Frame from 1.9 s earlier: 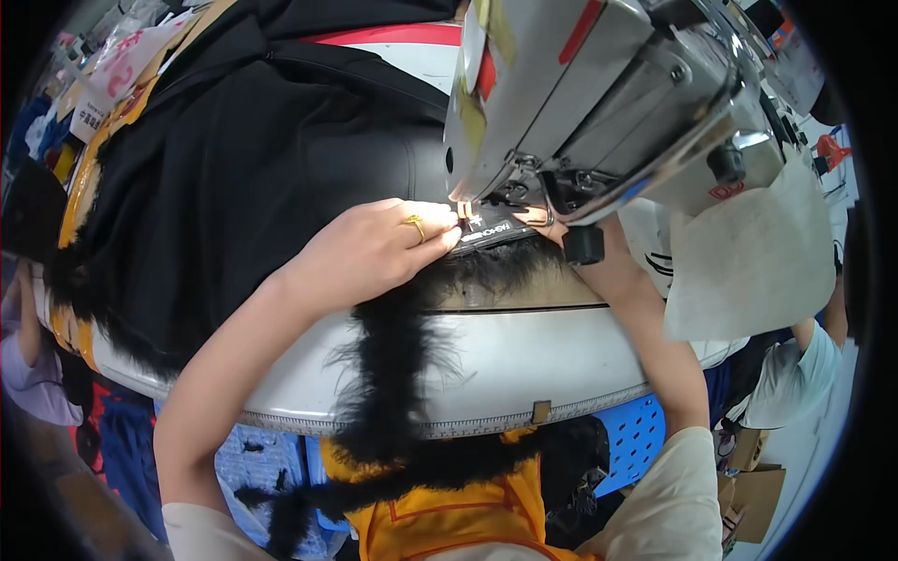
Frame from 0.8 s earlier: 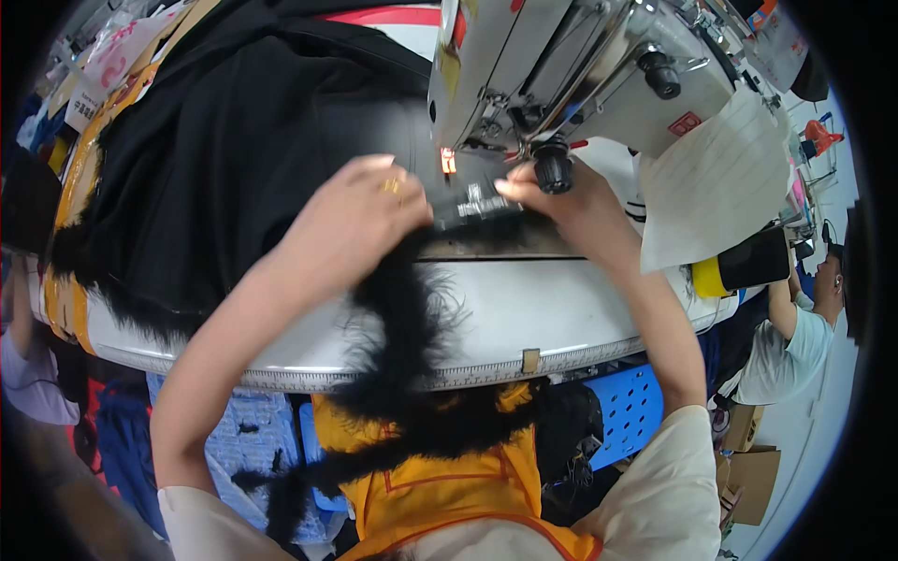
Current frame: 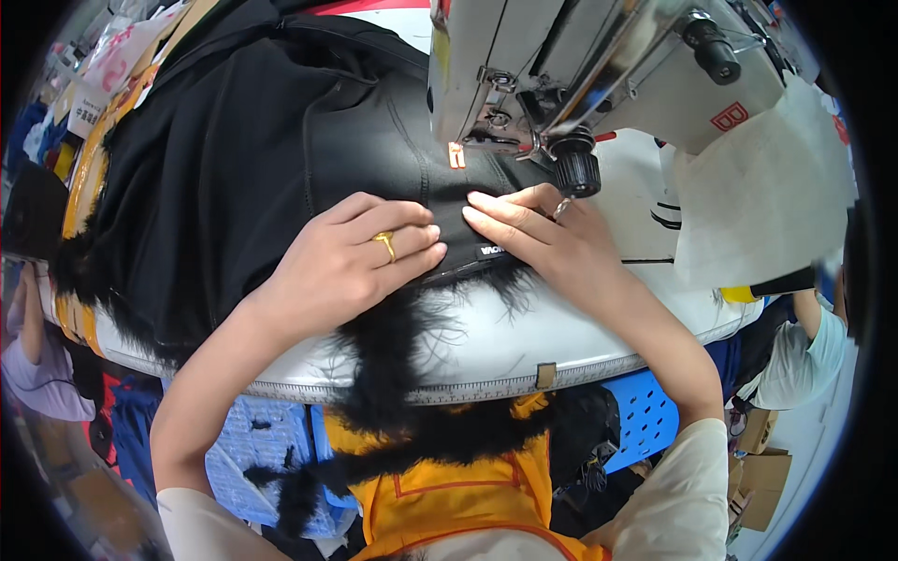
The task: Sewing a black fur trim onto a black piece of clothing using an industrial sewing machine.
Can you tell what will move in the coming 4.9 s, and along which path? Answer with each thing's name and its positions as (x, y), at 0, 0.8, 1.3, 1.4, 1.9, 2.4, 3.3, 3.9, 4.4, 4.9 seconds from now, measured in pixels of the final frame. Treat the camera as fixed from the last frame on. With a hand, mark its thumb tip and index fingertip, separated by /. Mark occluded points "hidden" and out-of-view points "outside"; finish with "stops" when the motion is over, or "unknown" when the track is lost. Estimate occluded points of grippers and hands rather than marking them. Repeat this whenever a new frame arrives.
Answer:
black garment: (260, 154) (279, 103) (262, 119) (264, 122) (250, 158) (274, 83) (243, 132) (246, 161) (261, 130) (278, 136)
black fur trim: (384, 337) (407, 290) (404, 304) (398, 311) (375, 326) (294, 287) (365, 298) (403, 350) (294, 308) (399, 322)
left hand: (399, 270)/(431, 249) (422, 190)/(439, 186) (414, 210)/(434, 191) (397, 215)/(416, 191) (371, 259)/(414, 202) (248, 166)/(269, 116) (346, 246)/(356, 216) (378, 342)/(331, 267) (389, 234)/(437, 206) (415, 257)/(460, 220)
right hand: (518, 244)/(479, 215) (575, 186)/(544, 182) (541, 190)/(537, 188) (547, 190)/(535, 181) (510, 227)/(455, 199) (496, 246)/(443, 221) (500, 233)/(448, 208) (495, 232)/(443, 212) (520, 207)/(478, 171) (530, 207)/(503, 183)

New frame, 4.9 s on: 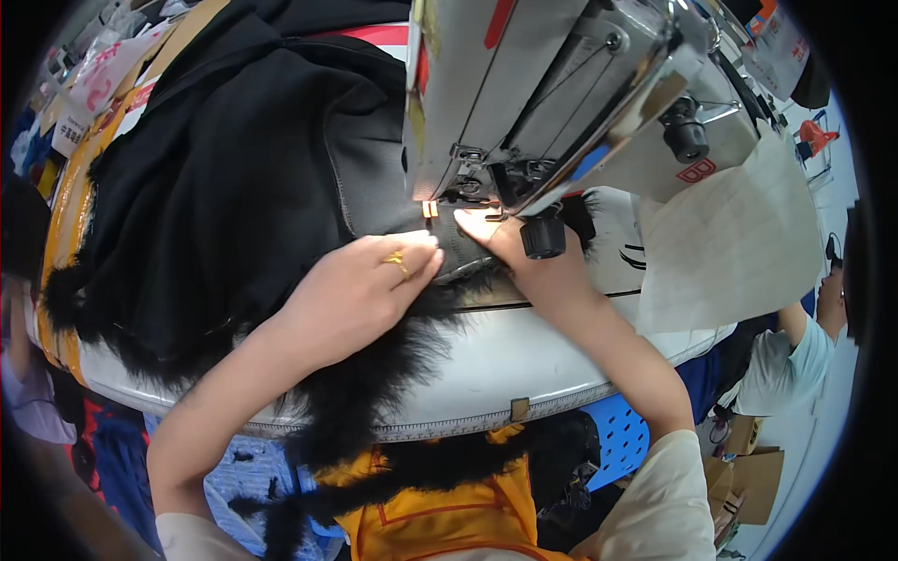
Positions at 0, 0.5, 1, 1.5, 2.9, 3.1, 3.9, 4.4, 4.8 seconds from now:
black garment: (260, 175) (259, 184) (249, 180) (256, 159) (274, 147) (298, 128) (244, 189) (247, 168) (262, 151)
black fur trim: (379, 358) (388, 357) (381, 362) (361, 345) (288, 344) (324, 314) (384, 326) (377, 333) (390, 328)
left hand: (392, 296)/(436, 260) (387, 301)/(413, 267) (375, 298)/(402, 263) (389, 249)/(425, 226) (280, 304)/(335, 238) (309, 295)/(348, 241) (398, 240)/(404, 212) (294, 285)/(357, 230) (346, 277)/(379, 228)
right hand: (502, 244)/(476, 222) (503, 245)/(473, 222) (497, 241)/(509, 242) (523, 238)/(526, 247) (492, 293)/(453, 254) (481, 313)/(453, 262) (450, 272)/(447, 222) (486, 261)/(441, 227) (498, 264)/(454, 228)

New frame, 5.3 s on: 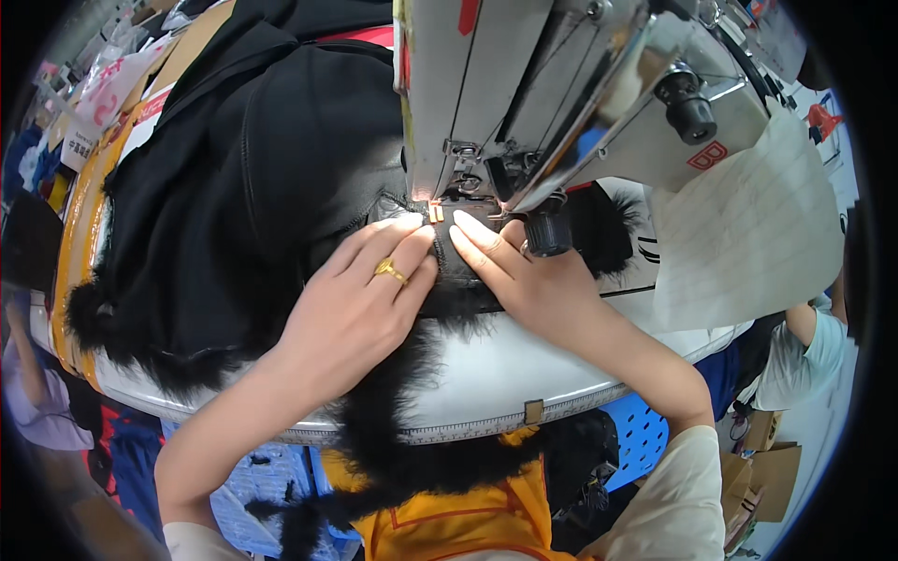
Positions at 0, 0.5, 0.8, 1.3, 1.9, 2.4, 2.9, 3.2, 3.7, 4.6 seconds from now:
black garment: (260, 175) (257, 187) (256, 172) (256, 171) (250, 177) (258, 161) (260, 198) (254, 199) (246, 169) (243, 156)
black fur trim: (386, 372) (363, 370) (356, 344) (353, 340) (378, 341) (385, 323) (417, 362) (391, 355) (358, 333) (353, 307)
left hand: (395, 295)/(426, 259) (382, 287)/(408, 254) (382, 260)/(414, 229) (392, 252)/(422, 225) (372, 278)/(412, 246) (373, 268)/(377, 213) (377, 351)/(419, 290) (373, 308)/(397, 276) (378, 242)/(414, 226) (361, 218)/(399, 199)
right hand: (503, 274)/(463, 233) (519, 246)/(513, 238) (514, 242)/(526, 244) (527, 228)/(534, 231) (563, 219)/(542, 199) (498, 265)/(437, 240) (493, 261)/(447, 230) (501, 245)/(457, 225) (530, 230)/(539, 239) (545, 204)/(531, 197)

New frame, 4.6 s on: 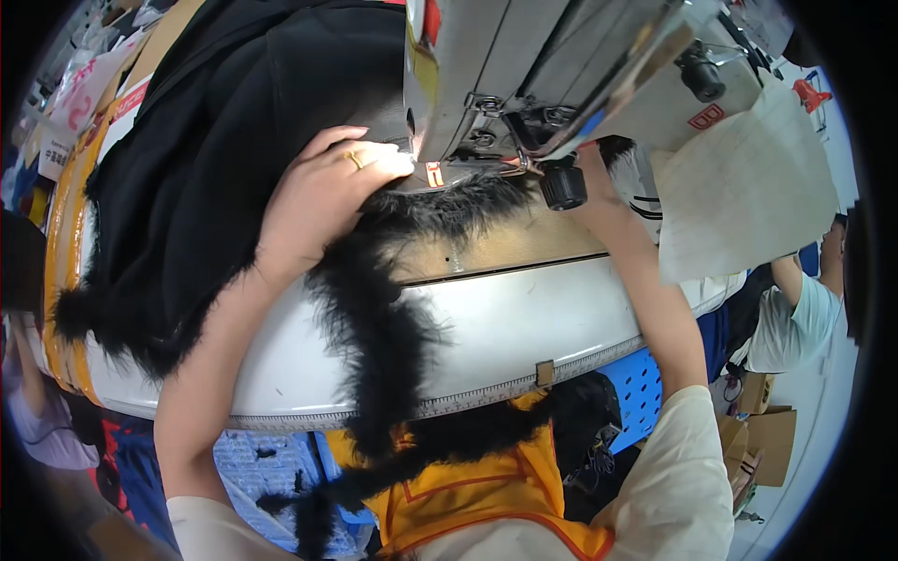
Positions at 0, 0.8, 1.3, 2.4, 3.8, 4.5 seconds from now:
black garment: (239, 140) (251, 124) (246, 131) (254, 157) (241, 136) (243, 117)
black fur trim: (365, 288) (361, 303) (366, 307) (365, 340) (345, 289) (330, 269)
left hand: (368, 196)/(407, 174) (393, 264)/(389, 195) (370, 271)/(386, 223) (395, 290)/(407, 245) (389, 210)/(417, 186) (366, 198)/(403, 181)
right hand: (547, 174)/(534, 168) (513, 224)/(467, 195) (518, 214)/(507, 203) (531, 222)/(455, 193) (533, 184)/(539, 185) (530, 206)/(512, 189)

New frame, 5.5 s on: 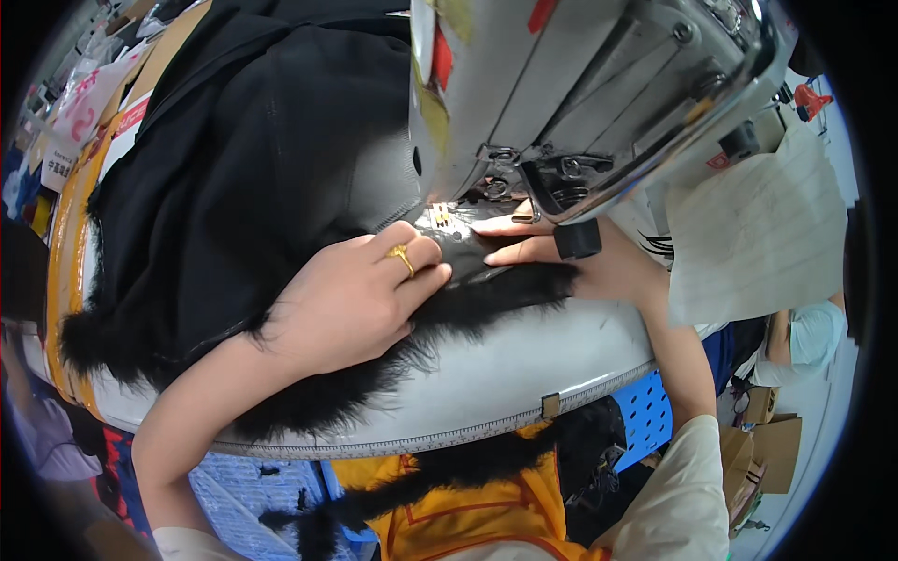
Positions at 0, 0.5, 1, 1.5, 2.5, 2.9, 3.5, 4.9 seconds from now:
black garment: (253, 168) (265, 168) (259, 180) (253, 152) (252, 126) (259, 149) stops
black fur trim: (400, 344) (394, 325) (436, 340) (396, 310) (368, 278) (469, 285) (462, 262) (473, 249)
left hand: (395, 328)/(445, 273) (396, 287)/(429, 271) (427, 321)/(471, 282) (396, 285)/(435, 259) (364, 234)/(419, 221) (439, 287)/(476, 242) (404, 256)/(440, 235) (408, 245)/(444, 221)
right hand: (542, 278)/(496, 264) (539, 294)/(501, 273) (528, 298)/(498, 281) (535, 245)/(518, 236) (525, 243)/(510, 233) (529, 261)/(486, 242) (539, 233)/(539, 234) (537, 223)/(548, 228)

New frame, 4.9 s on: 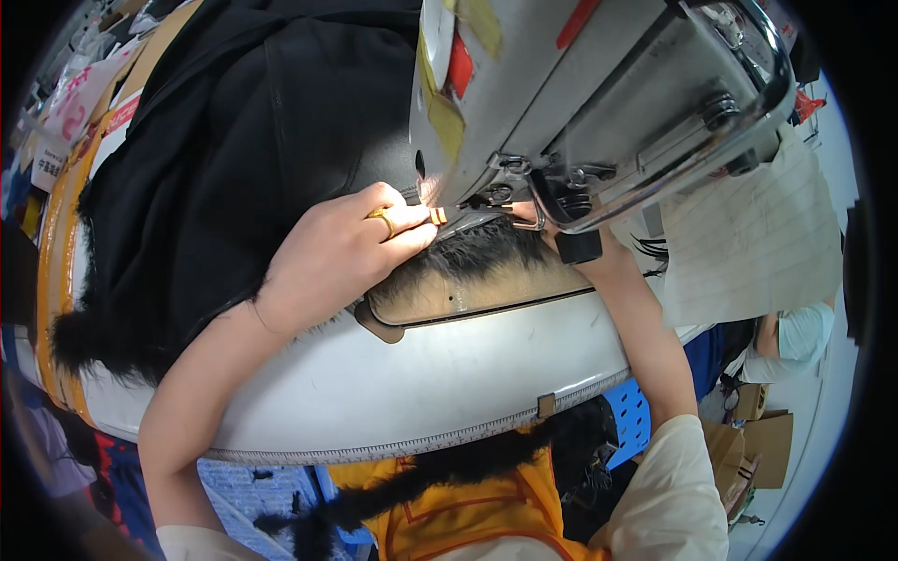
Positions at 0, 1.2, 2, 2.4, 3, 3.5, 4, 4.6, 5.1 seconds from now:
black fur trim: (456, 252) (460, 292) (450, 262) (439, 254) (457, 291) (429, 294) (443, 280) (450, 279) (453, 266)
left hand: (391, 249)/(427, 225) (403, 286)/(436, 261) (389, 251)/(430, 231) (385, 246)/(422, 222) (383, 284)/(425, 261) (362, 275)/(397, 255) (377, 273)/(412, 243) (371, 270)/(409, 251) (381, 259)/(418, 229)
right hand: (520, 226)/(532, 231) (503, 276)/(460, 240) (521, 239)/(530, 245) (516, 227)/(520, 231) (539, 253)/(510, 233) (508, 273)/(465, 246) (520, 256)/(517, 258) (519, 249)/(524, 254) (526, 242)/(537, 253)

